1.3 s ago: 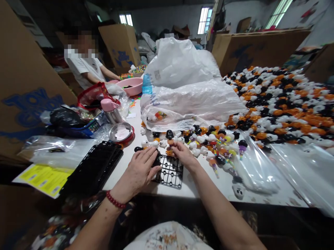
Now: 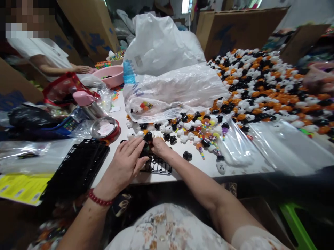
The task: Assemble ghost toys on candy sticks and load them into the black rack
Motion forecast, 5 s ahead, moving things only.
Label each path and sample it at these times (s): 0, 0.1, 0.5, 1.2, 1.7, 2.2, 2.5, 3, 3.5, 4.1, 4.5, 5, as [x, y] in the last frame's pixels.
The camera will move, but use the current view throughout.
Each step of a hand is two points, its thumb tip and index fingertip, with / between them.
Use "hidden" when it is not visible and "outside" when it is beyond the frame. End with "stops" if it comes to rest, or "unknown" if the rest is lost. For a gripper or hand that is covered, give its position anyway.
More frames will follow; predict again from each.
black grid rack: [151, 164] [154, 163] [154, 163] [153, 157] [151, 158] [151, 158] [152, 160] [148, 158] [154, 154] [156, 157] [156, 157] [158, 163]
black ghost head: [187, 156] [187, 156] [177, 159] [164, 162] [165, 165] [160, 191] [106, 182] hidden hidden hidden hidden hidden
white ghost toy on candy stick: hidden hidden hidden [191, 136] [190, 137] [170, 143] [167, 145] [154, 161] [150, 166] [152, 164] stops
ghost toy with red collar: hidden hidden hidden hidden hidden hidden hidden hidden hidden [200, 134] [170, 143] [152, 152]
left hand: [146, 158]/[149, 144] [153, 168]/[157, 153] [171, 175]/[174, 168] [169, 165]/[167, 156] [169, 167]/[169, 160] [165, 196]/[167, 187] [118, 176]/[116, 174] [108, 154]/[111, 152] [134, 188]/[137, 182] [153, 172]/[158, 161] [148, 168]/[153, 155] [150, 168]/[154, 154]
right hand: [151, 147]/[147, 145] [153, 147]/[149, 143] [187, 157]/[183, 152] [180, 159]/[177, 154] [198, 151]/[196, 148] [167, 160]/[168, 157] [162, 161]/[163, 159] [153, 169]/[152, 169] [155, 171]/[151, 171] [202, 135]/[203, 132] [179, 140]/[179, 141] [150, 150]/[153, 157]

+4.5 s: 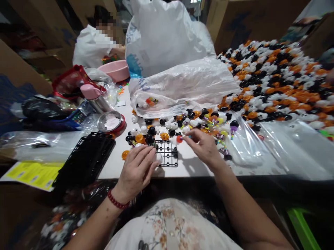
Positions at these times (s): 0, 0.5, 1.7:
ghost toy with red collar: [176, 140] [157, 147] hidden
right hand: [185, 137]/[185, 137] [155, 145]/[157, 152] [216, 134]/[214, 135]

